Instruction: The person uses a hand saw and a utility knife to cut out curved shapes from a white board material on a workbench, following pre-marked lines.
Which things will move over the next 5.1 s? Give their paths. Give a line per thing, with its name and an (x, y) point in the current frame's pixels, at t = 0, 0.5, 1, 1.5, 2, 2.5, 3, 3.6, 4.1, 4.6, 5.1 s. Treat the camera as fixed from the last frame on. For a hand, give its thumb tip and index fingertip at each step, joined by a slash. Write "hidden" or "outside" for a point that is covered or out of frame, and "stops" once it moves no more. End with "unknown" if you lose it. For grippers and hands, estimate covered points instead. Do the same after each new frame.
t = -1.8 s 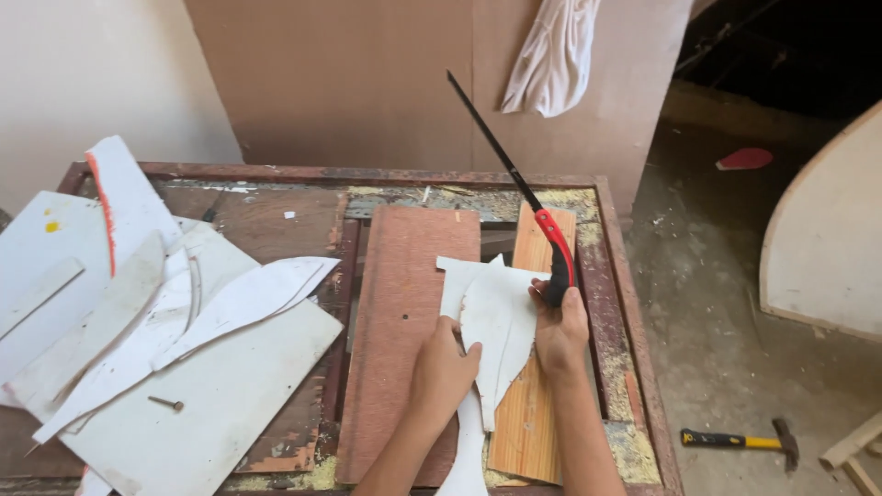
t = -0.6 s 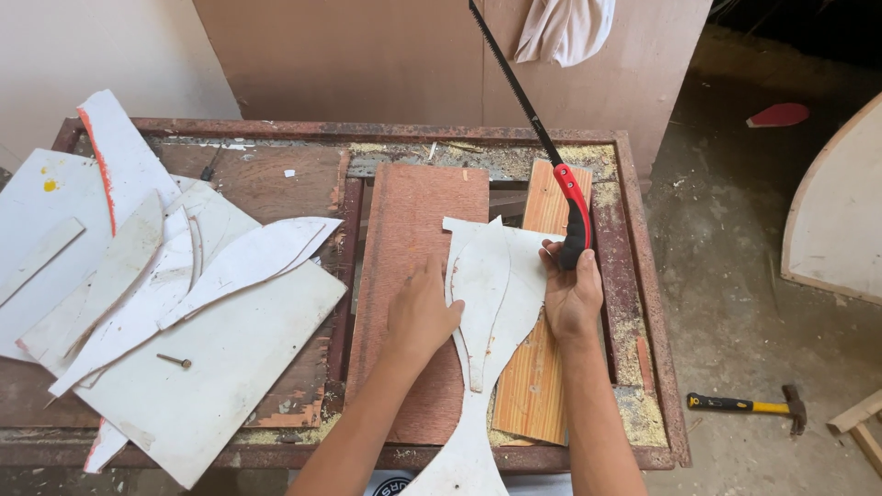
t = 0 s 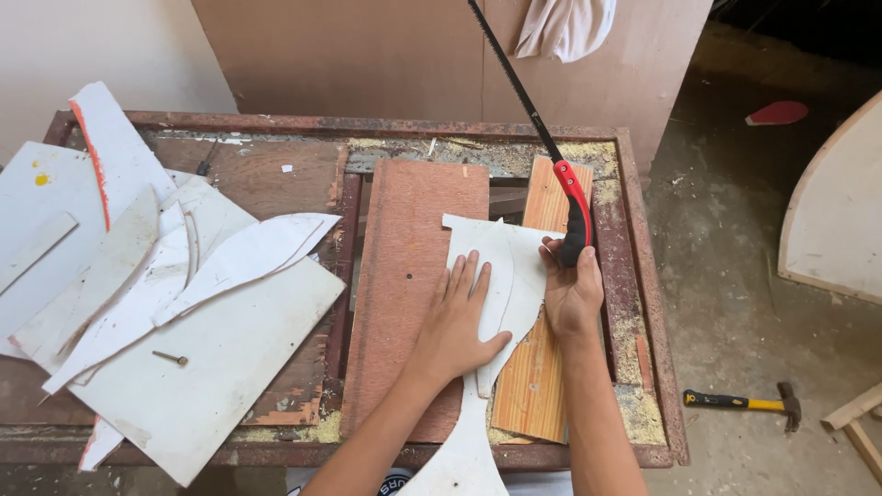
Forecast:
hand saw with red and black handle: (560, 161) (559, 162) (558, 162) (558, 161) (558, 162) (627, 243) (688, 346) (638, 341) (622, 330) (615, 327) (614, 327)
leaf-shaped white template: (489, 291) (487, 295) (483, 298) (482, 299) (482, 299) (482, 300) (484, 298) (487, 306) stops
left hand: (512, 336)/(488, 267) (505, 337)/(492, 270) (462, 300)/(485, 265) (458, 308)/(480, 280) (458, 309)/(482, 287) (474, 308)/(474, 295) (485, 321)/(496, 268) (483, 332)/(494, 276) (472, 307)/(473, 248) (521, 325)/(468, 252) (511, 321)/(466, 257)
right hand: (594, 249)/(567, 240) (595, 250)/(566, 241) (594, 250)/(566, 240) (594, 249)/(564, 241) (594, 250)/(563, 242) (589, 280)/(581, 267) (622, 407)/(633, 380) (593, 396)/(597, 380) (576, 382)/(578, 366) stops

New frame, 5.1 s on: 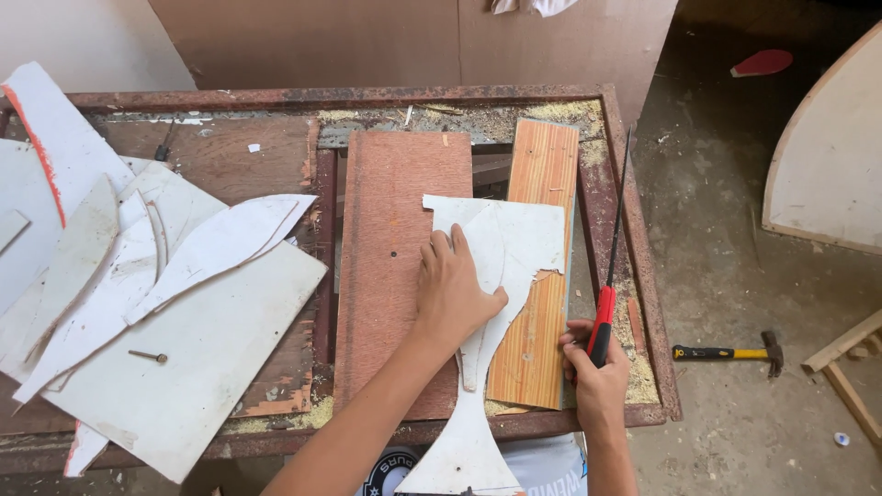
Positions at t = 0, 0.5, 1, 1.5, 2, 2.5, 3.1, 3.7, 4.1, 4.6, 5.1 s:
hand saw with red and black handle: (608, 289) (606, 289) (607, 288) (614, 263) (572, 229) (550, 217) (534, 217) (529, 304) (549, 291) (559, 318) (531, 270)
goblet-shaped white board: (478, 327) (478, 327) (478, 327) (478, 327) (463, 314) (446, 312) (442, 317) (444, 313) (448, 312) (450, 314) (442, 272)
leaf-shaped white template: (478, 280) (480, 279) (479, 278) (453, 272) (453, 272) (453, 272) (436, 276) (439, 274) (444, 272) (447, 274) (440, 234)
left hand: (504, 290)/(454, 228) (506, 292)/(458, 231) (509, 289)/(458, 230) (424, 248)/(415, 221) (415, 251)/(422, 237) (395, 249)/(403, 230) (463, 269)/(480, 230) (461, 269)/(468, 231) (462, 269)/(467, 233) (461, 267)/(466, 231) (455, 230)/(462, 192)
right hand: (569, 346)/(568, 329) (568, 346)/(567, 329) (568, 346)/(568, 329) (581, 316)/(583, 286) (555, 296)/(553, 265) (534, 277)/(537, 252) (519, 266)/(537, 249) (535, 330)/(543, 308) (547, 297)/(551, 255) (556, 332)/(551, 305) (529, 281)/(520, 270)

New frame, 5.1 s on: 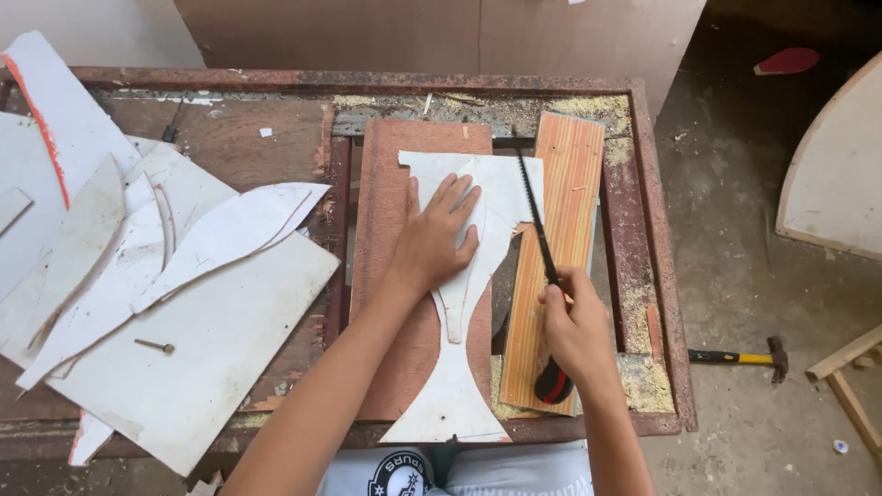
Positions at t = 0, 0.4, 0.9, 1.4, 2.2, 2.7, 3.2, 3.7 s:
hand saw with red and black handle: (551, 276) (543, 256) (528, 261) (515, 256) (524, 257) (525, 282) (520, 277) (518, 278)
goblet-shaped white board: (460, 276) (458, 268) (457, 269) (459, 272) (460, 273) (463, 300) stops
leaf-shaped white template: (462, 237) (457, 225) (456, 228) (456, 227) (457, 236) (458, 262) stops
left hand: (473, 230)/(482, 190) (471, 221)/(479, 184) (472, 222)/(478, 185) (471, 221)/(475, 183) (473, 226)/(480, 188) (477, 253)/(483, 214) stops
right hand: (549, 287)/(539, 275) (547, 273)/(540, 237) (537, 281)/(525, 240) (522, 285)/(520, 242) (538, 287)/(525, 245) (535, 309)/(526, 266) (533, 312)/(523, 269) (528, 311)/(523, 266)

